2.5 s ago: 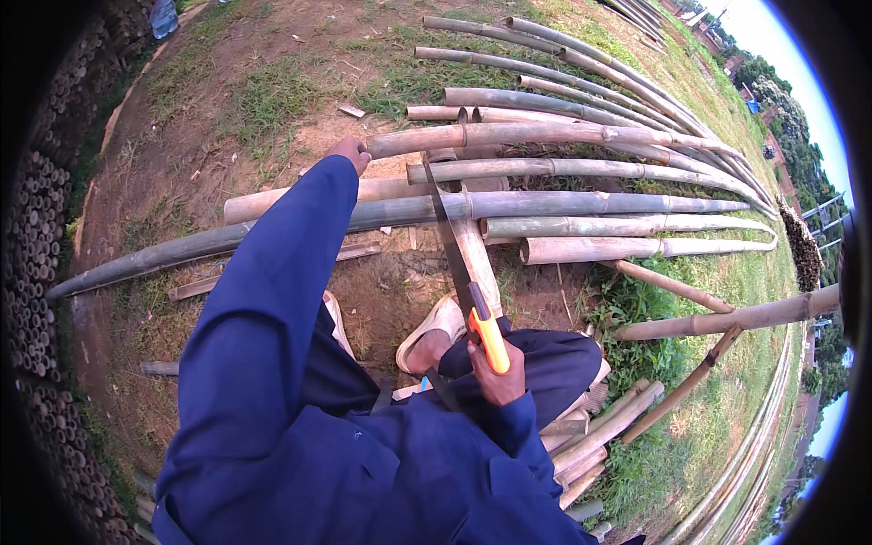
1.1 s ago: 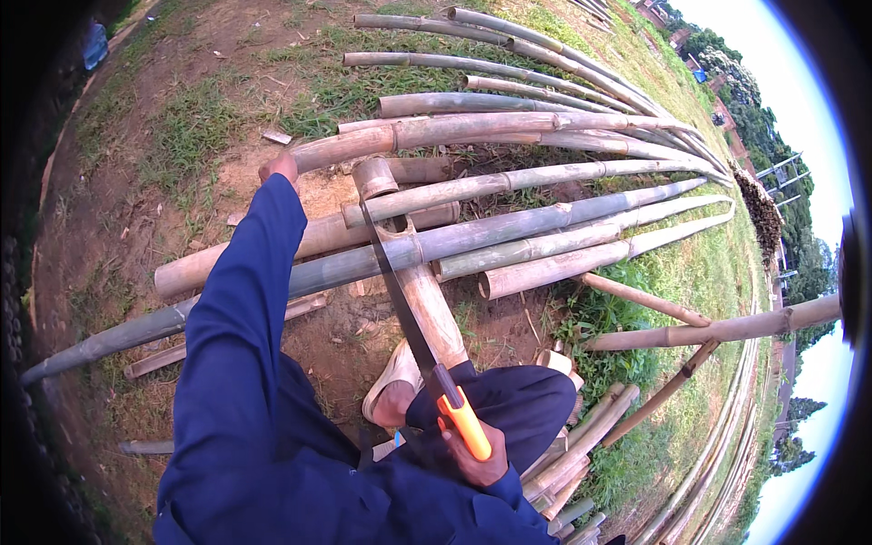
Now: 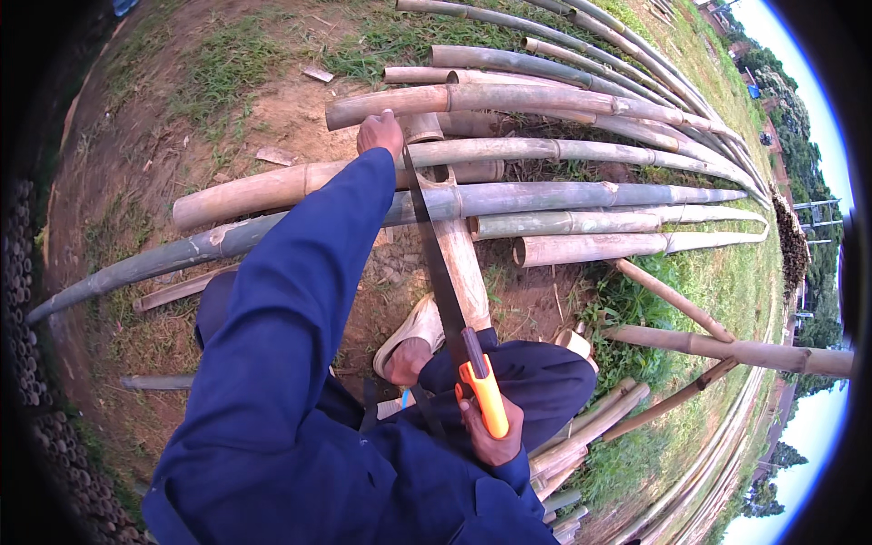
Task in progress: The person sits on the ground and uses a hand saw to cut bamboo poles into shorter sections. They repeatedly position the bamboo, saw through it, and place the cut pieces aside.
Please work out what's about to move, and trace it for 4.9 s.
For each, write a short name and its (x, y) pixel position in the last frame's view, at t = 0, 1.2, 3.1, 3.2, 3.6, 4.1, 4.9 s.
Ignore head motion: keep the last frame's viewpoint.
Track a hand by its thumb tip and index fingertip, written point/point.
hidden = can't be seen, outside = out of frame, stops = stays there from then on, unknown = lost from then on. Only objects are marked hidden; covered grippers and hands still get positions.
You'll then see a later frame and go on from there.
hand saw with orange handle: (461, 334) (462, 330) (449, 336) (453, 352) (457, 354) (450, 298) (450, 296)
left hand: (392, 110)/(386, 127) (384, 148)/(371, 159) (367, 232)/(359, 206) (367, 232)/(359, 206) (369, 229)/(360, 203) (379, 228)/(370, 206) (376, 235)/(365, 187)
right hand: (462, 405)/(464, 387) (464, 402)/(466, 384) (448, 406)/(452, 386) (450, 420)/(455, 396) (453, 419)/(460, 396) (459, 360)/(462, 370) (451, 360)/(463, 369)

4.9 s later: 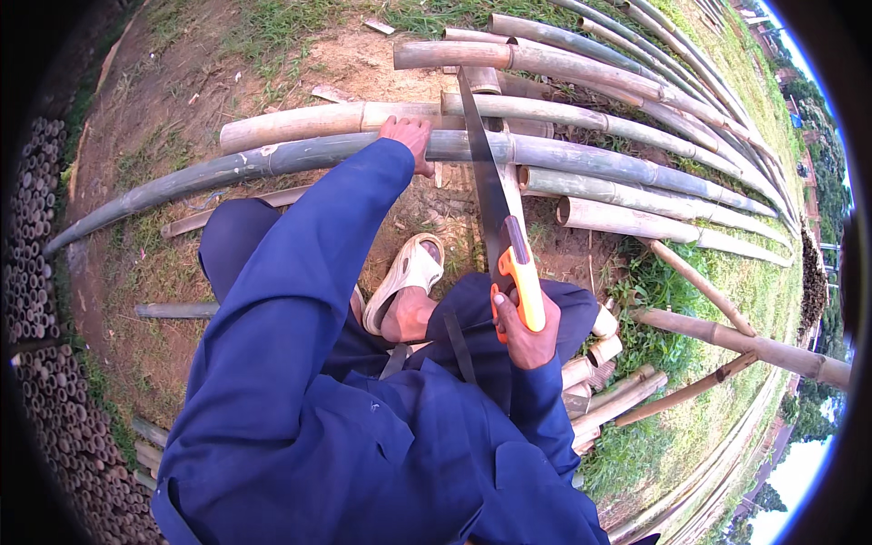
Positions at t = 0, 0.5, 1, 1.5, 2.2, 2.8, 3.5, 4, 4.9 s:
hand saw with orange handle: (504, 229) (492, 244) (484, 247) (499, 281) (501, 301) (494, 238) (499, 243) stops
left hand: (429, 176)/(423, 129) (419, 171)/(412, 131) (424, 173)/(414, 125) (431, 166)/(420, 145) stops
right hand: (497, 294)/(507, 305) (474, 302)/(486, 282) (460, 302)/(479, 293) (485, 345)/(493, 326) (490, 360)/(497, 339) (486, 311)/(490, 301) (487, 313)/(494, 314) (484, 309)/(489, 298) (485, 327)/(490, 317)

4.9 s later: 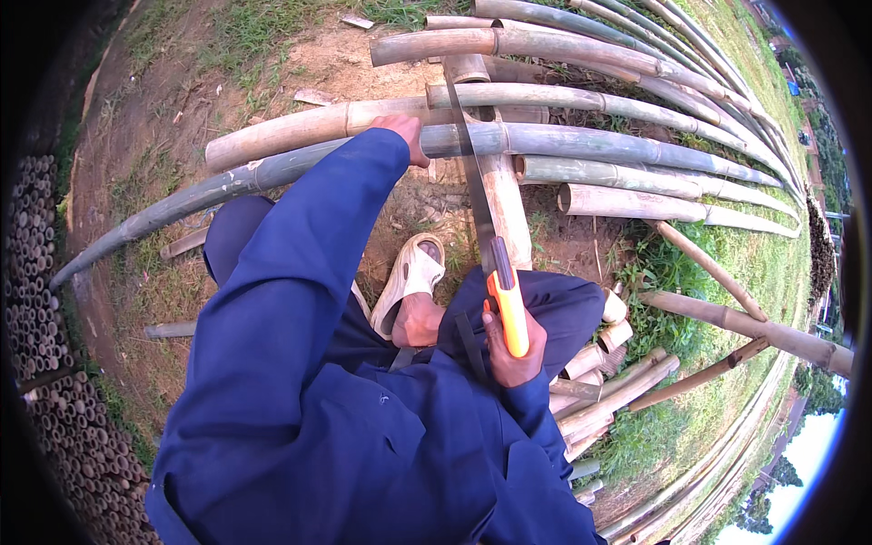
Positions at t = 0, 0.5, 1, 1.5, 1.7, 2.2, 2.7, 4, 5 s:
hand saw with orange handle: (492, 245) (497, 273) (509, 313) (495, 268) (510, 312) (498, 264) (508, 316) (522, 330) (517, 310)
right hand: (486, 328)/(491, 317) (495, 353)/(501, 334) (502, 384)/(511, 356) (493, 353)/(499, 335) (505, 381)/(510, 357) (497, 352)/(501, 334) (502, 389)/(509, 371) (519, 403)/(523, 382) (515, 381)/(517, 367)

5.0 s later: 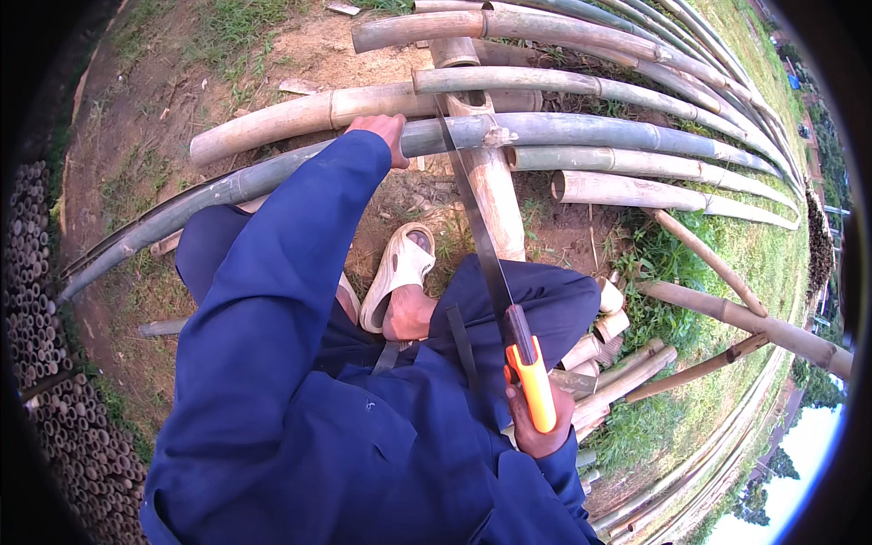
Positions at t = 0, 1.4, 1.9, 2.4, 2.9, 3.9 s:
hand saw with orange handle: (508, 308) (496, 270) (496, 270) (506, 320) (484, 258) (490, 277)
right hand: (506, 381)/(508, 366) (492, 351)/(509, 359) (491, 353)/(501, 327) (500, 391)/(507, 370) (487, 348)/(491, 336) (493, 368)/(497, 350)

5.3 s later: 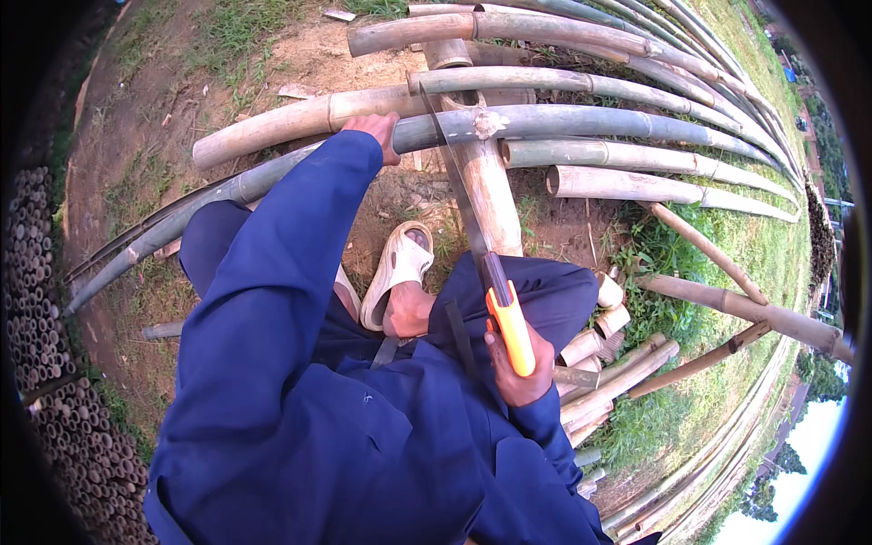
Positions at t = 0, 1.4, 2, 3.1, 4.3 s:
hand saw with orange handle: (486, 258) (510, 316) (507, 310) (492, 258) (504, 309)
right hand: (494, 349)/(500, 330) (506, 377)/(508, 362) (500, 369)/(505, 344) (491, 327)/(497, 311) (506, 378)/(510, 351)

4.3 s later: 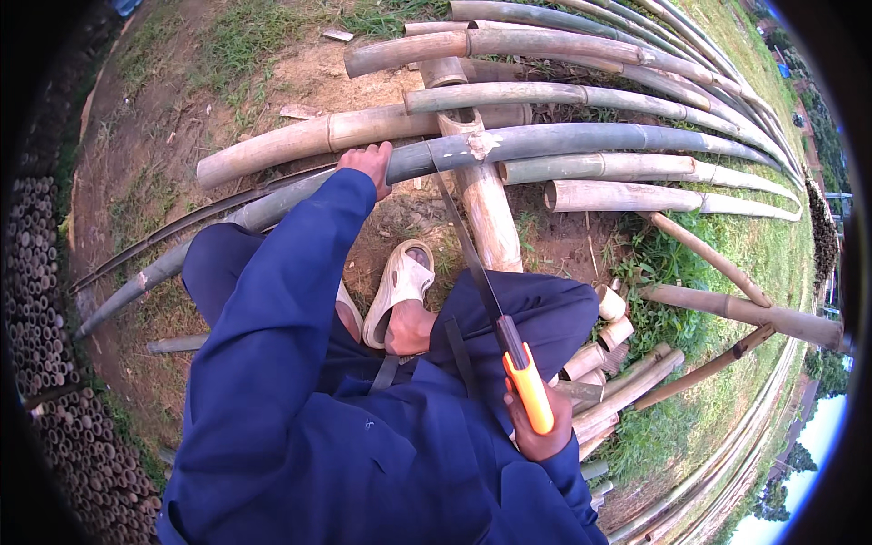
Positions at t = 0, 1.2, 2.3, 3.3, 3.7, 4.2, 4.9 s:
hand saw with orange handle: (501, 319) (488, 278) (495, 298) (496, 299) (501, 319) (484, 273) (488, 283)
right hand: (504, 387)/(509, 361) (503, 359)/(505, 357) (499, 375)/(502, 364) (502, 370)/(505, 355) (504, 383)/(506, 360) (498, 364)/(499, 353) (495, 361)/(496, 344)

